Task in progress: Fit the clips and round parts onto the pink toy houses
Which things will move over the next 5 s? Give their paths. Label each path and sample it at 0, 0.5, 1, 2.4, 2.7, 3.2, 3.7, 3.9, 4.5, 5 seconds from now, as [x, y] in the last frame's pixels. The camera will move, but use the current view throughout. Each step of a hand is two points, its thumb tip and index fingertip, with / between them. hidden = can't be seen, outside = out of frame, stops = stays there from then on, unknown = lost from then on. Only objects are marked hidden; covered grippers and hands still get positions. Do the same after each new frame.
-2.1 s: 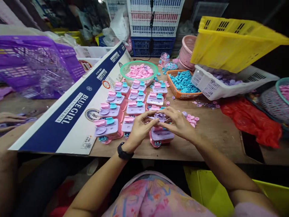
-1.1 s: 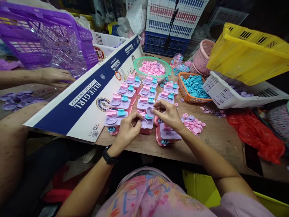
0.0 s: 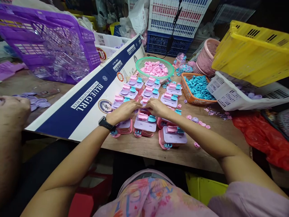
purple round part: hidden hidden [136, 122] hidden [143, 124] stops
purple round part: hidden hidden hidden [190, 124] [189, 123] [192, 120] [172, 136] stops
left hand: [133, 110]/[143, 109] [133, 112]/[144, 110] [141, 119]/[139, 110] [132, 132]/[142, 124] [138, 132]/[148, 126] [159, 137]/[169, 136] [163, 140]/[174, 138] [163, 143]/[175, 140] [163, 142]/[175, 139] [162, 143]/[172, 140]
right hand: [147, 108]/[143, 110] [150, 109]/[144, 112] [142, 123]/[136, 121] [146, 129]/[142, 126] [193, 122]/[186, 118] [192, 125]/[189, 123] [176, 144]/[173, 142] [178, 143]/[173, 140] [177, 141]/[173, 139] [175, 144]/[170, 141]

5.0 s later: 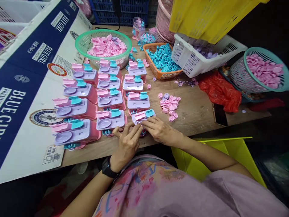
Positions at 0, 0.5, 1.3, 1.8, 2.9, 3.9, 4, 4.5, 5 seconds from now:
purple round part: [166, 96] [166, 96] [166, 96] [166, 88] hidden [134, 103] stops
purple round part: hidden hidden [163, 97] [163, 97] [163, 97] [150, 86] [144, 84] hidden hidden
left hand: [134, 135]/[144, 127] [134, 135]/[144, 127] [131, 122]/[141, 117] [127, 116]/[137, 112] [124, 112]/[133, 110] [123, 112]/[134, 108] [117, 107]/[130, 104] [113, 91]/[127, 88] [113, 90]/[126, 88]
right hand: [146, 130]/[142, 129] [170, 97]/[166, 93] [170, 91]/[162, 88] [167, 87]/[165, 85] [135, 99]/[135, 100] [152, 89]/[151, 89] [143, 86]/[142, 86] [127, 87]/[127, 87] [131, 86]/[127, 88]

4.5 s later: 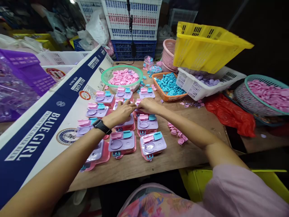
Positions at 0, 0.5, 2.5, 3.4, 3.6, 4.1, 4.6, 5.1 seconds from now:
purple round part: hidden hidden hidden [175, 103] [170, 100] [155, 84] hidden hidden
left hand: [127, 113]/[138, 110] [127, 112]/[138, 110] [202, 87]/[201, 84] [171, 103]/[173, 104] [168, 102]/[167, 101] [154, 88]/[154, 90] [136, 98]/[144, 97] [137, 99]/[143, 99]
right hand: [138, 109]/[138, 109] [142, 108]/[138, 110] [201, 89]/[198, 85] [181, 110]/[181, 111] [176, 105]/[174, 105] [155, 88]/[152, 89] [147, 96]/[145, 97] [148, 97]/[144, 98]

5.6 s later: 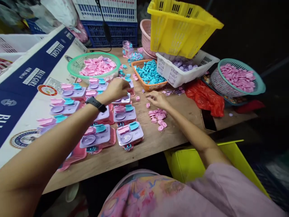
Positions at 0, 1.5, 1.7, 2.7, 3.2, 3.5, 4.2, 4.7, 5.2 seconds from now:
pink round part: hidden hidden hidden [141, 127] [137, 142] stops
left hand: [126, 91]/[132, 91] [147, 112]/[149, 107] [148, 113]/[149, 107] [126, 126]/[130, 123] [124, 158]/[135, 142] [124, 158]/[135, 140] [125, 159]/[136, 141] [123, 158]/[135, 141] [126, 157]/[135, 141]
right hand: [147, 98]/[145, 97] [151, 113]/[151, 112] [151, 111]/[149, 108] [140, 132]/[141, 128] [139, 140]/[136, 139] [137, 141]/[136, 139] [137, 142]/[137, 140] [135, 140]/[137, 141] [134, 141]/[139, 140]

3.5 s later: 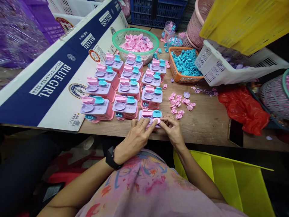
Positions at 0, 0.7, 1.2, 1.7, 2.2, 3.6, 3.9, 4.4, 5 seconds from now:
pink round part: hidden hidden hidden hidden hidden [48, 143] [30, 144] hidden hidden
left hand: [144, 131]/[157, 119] [144, 131]/[157, 121] [143, 130]/[156, 121] [145, 130]/[156, 121] [143, 130]/[156, 121] [50, 136]/[56, 125] [32, 132]/[32, 132] [96, 76]/[102, 78] [97, 74]/[102, 73]
right hand: [158, 122]/[157, 120] [158, 122]/[157, 121] [157, 119]/[158, 121] [156, 120]/[159, 122] [158, 119]/[158, 119] [120, 119]/[126, 102] [81, 92]/[89, 86] [122, 61]/[114, 71] [113, 60]/[110, 68]

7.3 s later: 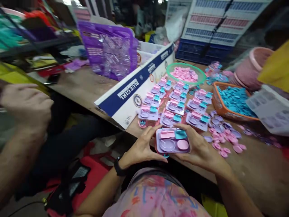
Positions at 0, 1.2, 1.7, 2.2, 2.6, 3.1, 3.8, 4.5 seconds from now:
pink toy house with purple top: [173, 142] [78, 92] [83, 86] stops
pink round part: hidden hidden hidden hidden [160, 136] [155, 120] hidden hidden
left hand: [168, 162]/[164, 125] [93, 97]/[83, 99] [70, 101]/[76, 101] unknown

